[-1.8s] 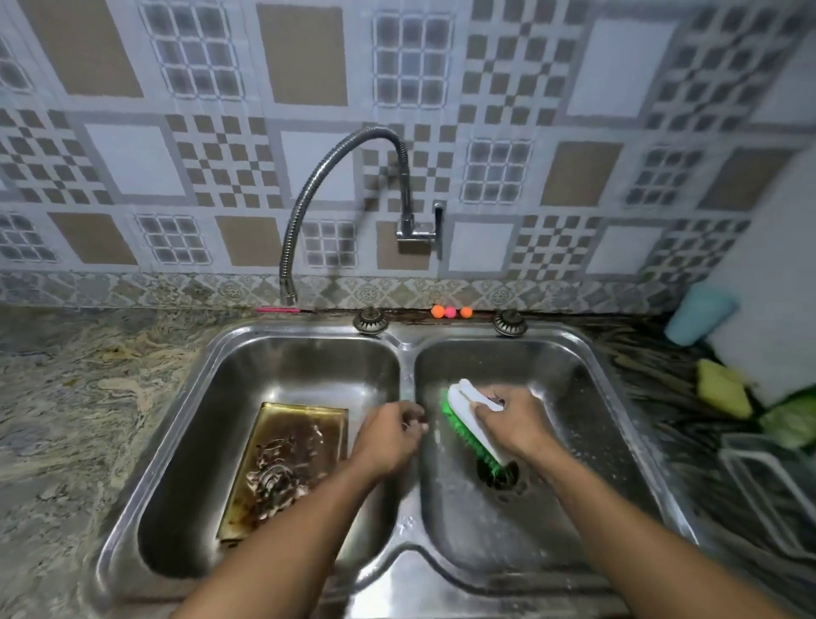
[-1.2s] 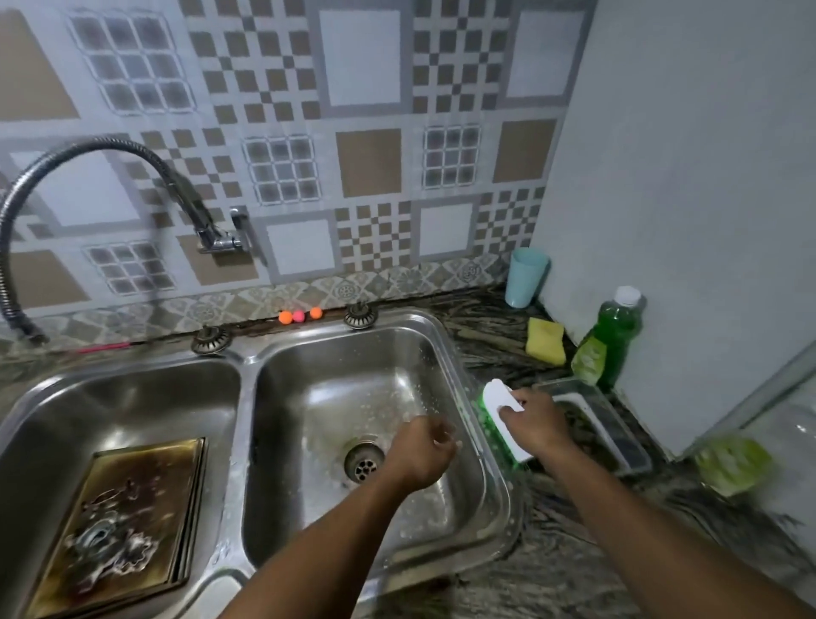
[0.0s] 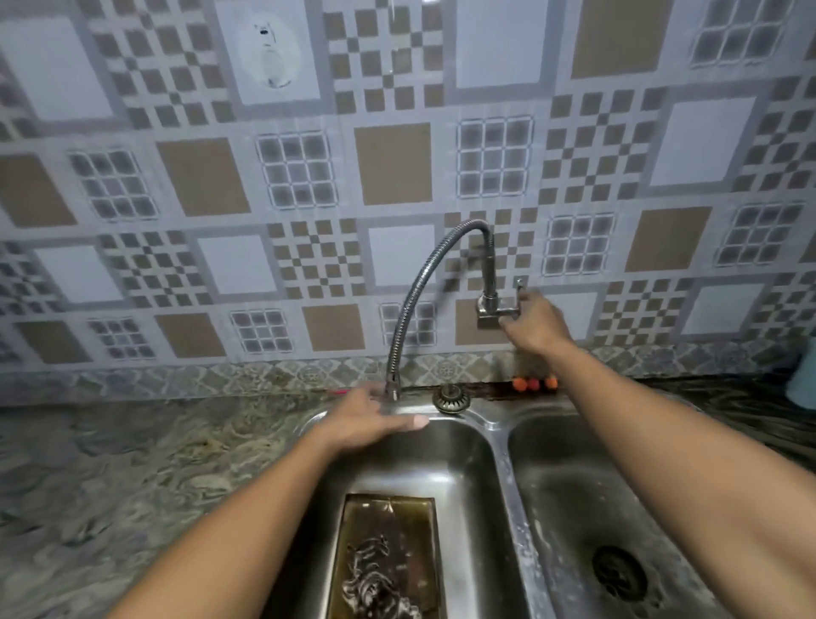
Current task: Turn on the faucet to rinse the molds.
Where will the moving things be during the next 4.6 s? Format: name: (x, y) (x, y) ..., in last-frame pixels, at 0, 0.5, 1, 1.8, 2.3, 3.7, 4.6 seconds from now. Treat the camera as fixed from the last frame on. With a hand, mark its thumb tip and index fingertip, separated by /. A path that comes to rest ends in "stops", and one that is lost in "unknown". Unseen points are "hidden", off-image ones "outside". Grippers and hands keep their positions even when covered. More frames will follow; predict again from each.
chrome faucet handle: (522, 288) (510, 294) (509, 306) (521, 315) stops
rounded fruit-shaped metal mold: hidden hidden hidden hidden (379, 537) (364, 448) (398, 436)
left hand: (420, 426)/(397, 401) (418, 389)/(421, 404) (417, 396)/(421, 414) (383, 482)/(388, 490) (373, 527)/(377, 528) (386, 452)/(399, 447) (402, 435)/(402, 428)
right hand: (500, 320)/(517, 296) (488, 312)/(511, 298) (507, 304)/(528, 290) (392, 526)/(393, 533) (406, 524)/(405, 528) (389, 453)/(371, 425) (426, 444)/(429, 426)

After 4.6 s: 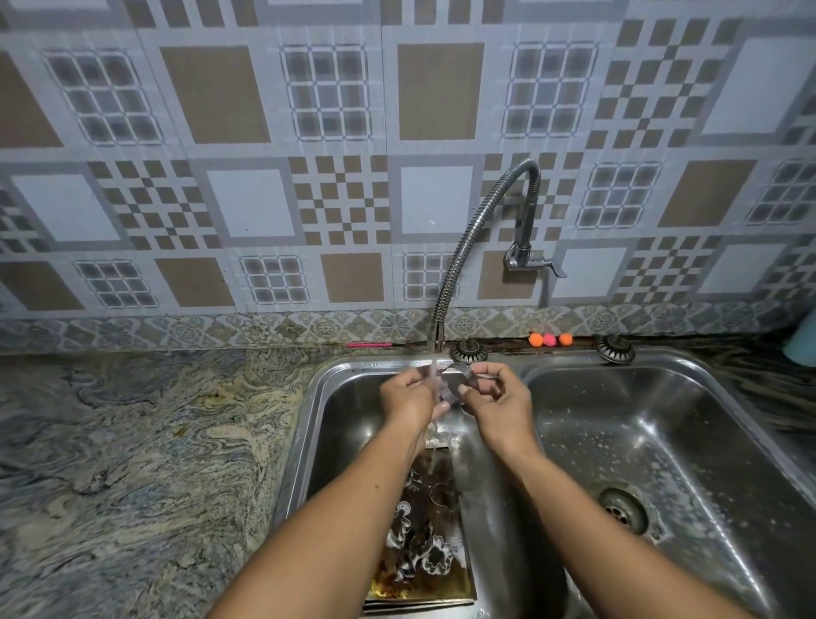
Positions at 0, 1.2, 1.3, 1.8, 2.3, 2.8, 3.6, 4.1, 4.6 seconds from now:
rounded fruit-shaped metal mold: (453, 383) (535, 413) (578, 440) (644, 576) (654, 587) stops
heart-shaped metal mold: hidden hidden hidden hidden hidden hidden (420, 429) (419, 401) (455, 385)
left hand: (436, 385)/(436, 379) (511, 406)/(502, 394) (550, 431)/(540, 419) (639, 551)/(617, 535) (558, 466)/(568, 465) (415, 488)/(418, 484) (420, 447)/(419, 431) (414, 412)/(409, 401) (441, 382)/(442, 380)
right hand: (464, 394)/(469, 375) (542, 420)/(539, 408) (580, 445)/(577, 435) (646, 577)/(647, 577) (597, 450)/(595, 458) (462, 493)/(460, 489) (423, 425)/(418, 416) (428, 406)/(429, 396) (464, 389)/(472, 385)

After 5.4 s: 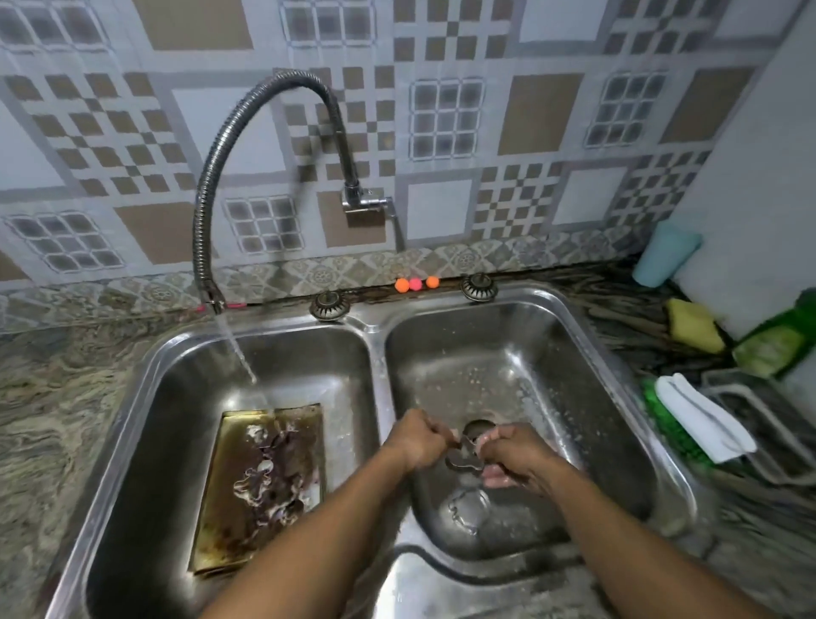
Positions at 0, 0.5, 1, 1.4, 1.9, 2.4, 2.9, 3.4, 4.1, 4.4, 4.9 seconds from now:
heart-shaped metal mold: (469, 447) (474, 505) hidden hidden hidden hidden hidden hidden hidden hidden hidden
round metal mold: hidden hidden hidden hidden (226, 390) (213, 375) (250, 365) (291, 373) (479, 506) (479, 509) hidden
left hand: (455, 434)/(450, 452) (477, 469)/(468, 486) (322, 434)/(329, 444) (243, 485)/(248, 492) (256, 419)/(257, 410) (236, 386)/(242, 376) (252, 356)/(253, 346) (287, 372)/(292, 361) (445, 448)/(452, 447) (381, 433)/(394, 432) (243, 479)/(252, 478)
right hand: (483, 457)/(476, 450) (493, 495)/(494, 498) (349, 408)/(348, 419) (288, 479)/(294, 474) (247, 386)/(241, 375) (218, 360)/(229, 364) (285, 366)/(285, 363) (326, 370)/(319, 362) (485, 503)/(488, 513) (419, 423)/(422, 433) (301, 492)/(298, 491)

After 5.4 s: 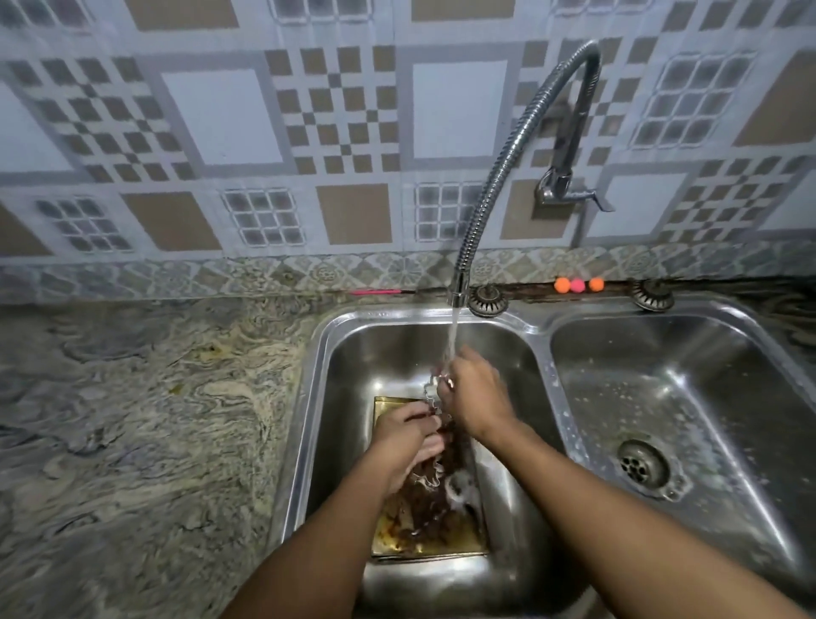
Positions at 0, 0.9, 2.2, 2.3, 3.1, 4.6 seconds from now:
flower-shaped metal mold: (439, 389) (460, 359) (643, 490) (647, 521) hidden hidden
gingerbread-man metal mold: (428, 473) (428, 473) (428, 473) (428, 473) hidden (441, 354)
left hand: (440, 423)/(438, 409) (452, 362)/(455, 349) (629, 447)/(637, 446) (650, 461)/(657, 459) (501, 438)/(513, 437) (450, 363)/(450, 348)
right hand: (441, 382)/(440, 377) (467, 371)/(469, 357) (669, 492)/(665, 487) (677, 523)/(669, 516) (539, 422)/(543, 434) (453, 363)/(454, 357)

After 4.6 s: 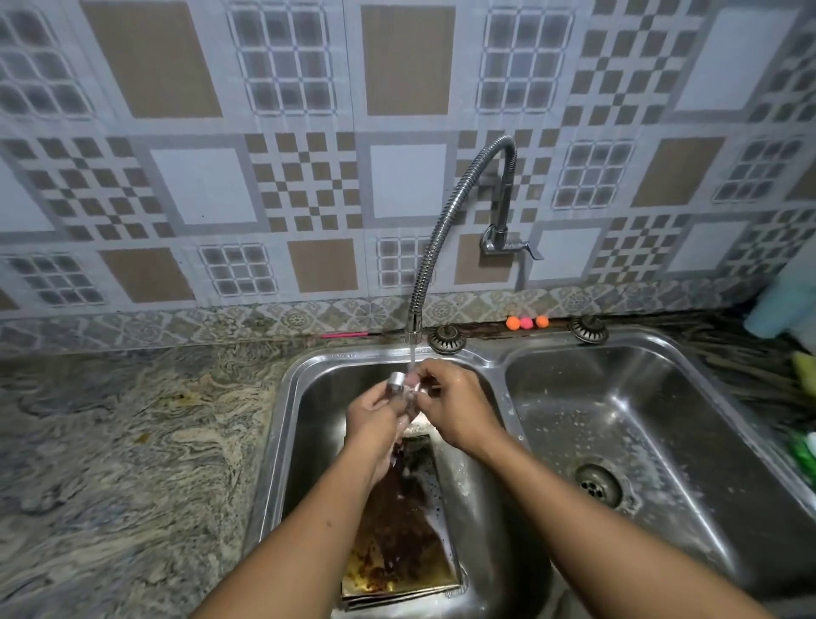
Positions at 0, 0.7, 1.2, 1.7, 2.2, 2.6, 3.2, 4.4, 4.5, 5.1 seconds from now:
gingerbread-man metal mold: (403, 388) (422, 379) (503, 403) (602, 558) (603, 571) stops
small metal ring mold: (436, 454) (436, 454) (436, 454) (436, 454) (436, 454) (431, 451) (423, 447) (412, 400) (412, 391) (413, 378)
left hand: (412, 396)/(412, 382) (414, 383)/(418, 374) (483, 416)/(484, 409) (581, 471)/(578, 466) (582, 462)/(581, 458) (465, 457)/(474, 454) (377, 483)/(380, 479) (394, 393)/(396, 380) (393, 384)/(391, 372) (397, 383)/(395, 372)
right hand: (414, 395)/(414, 389) (430, 401)/(439, 395) (520, 415)/(525, 407) (625, 554)/(620, 547) (616, 541)/(623, 538) (504, 455)/(514, 462) (411, 476)/(413, 451) (427, 405)/(416, 392) (427, 403)/(420, 392) (430, 392)/(426, 375)

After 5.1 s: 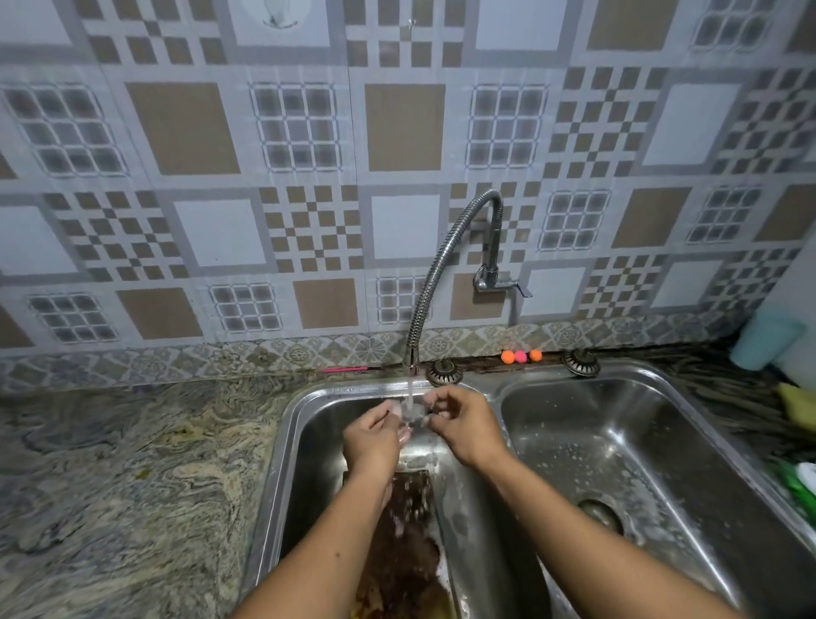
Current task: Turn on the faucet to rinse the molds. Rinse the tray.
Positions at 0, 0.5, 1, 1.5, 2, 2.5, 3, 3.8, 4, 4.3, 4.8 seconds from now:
small metal ring mold: (411, 411) (435, 410) (554, 448) (635, 555) (637, 586) hidden hidden hidden hidden hidden hidden
stained golden baking tray: (403, 549) (403, 549) (403, 549) (403, 549) (403, 549) (403, 549) (392, 546) (407, 463) (416, 445) (414, 434) (434, 460)
left hand: (395, 415)/(393, 405) (419, 403)/(417, 401) (518, 444)/(520, 446) (627, 536)/(626, 535) (608, 529)/(604, 531) (449, 505)/(460, 506) (358, 549)/(350, 534) (360, 480)/(371, 453) (393, 454)/(394, 440) (434, 408)/(419, 410) (404, 423)/(368, 363)
right hand: (426, 424)/(422, 407) (446, 434)/(448, 412) (568, 442)/(570, 432) (641, 575)/(641, 570) (611, 567)/(628, 570) (490, 499)/(495, 508) (443, 540)/(435, 543) (458, 460)/(458, 430) (467, 440)/(458, 414) (432, 480)/(428, 450) (444, 439)/(470, 387)

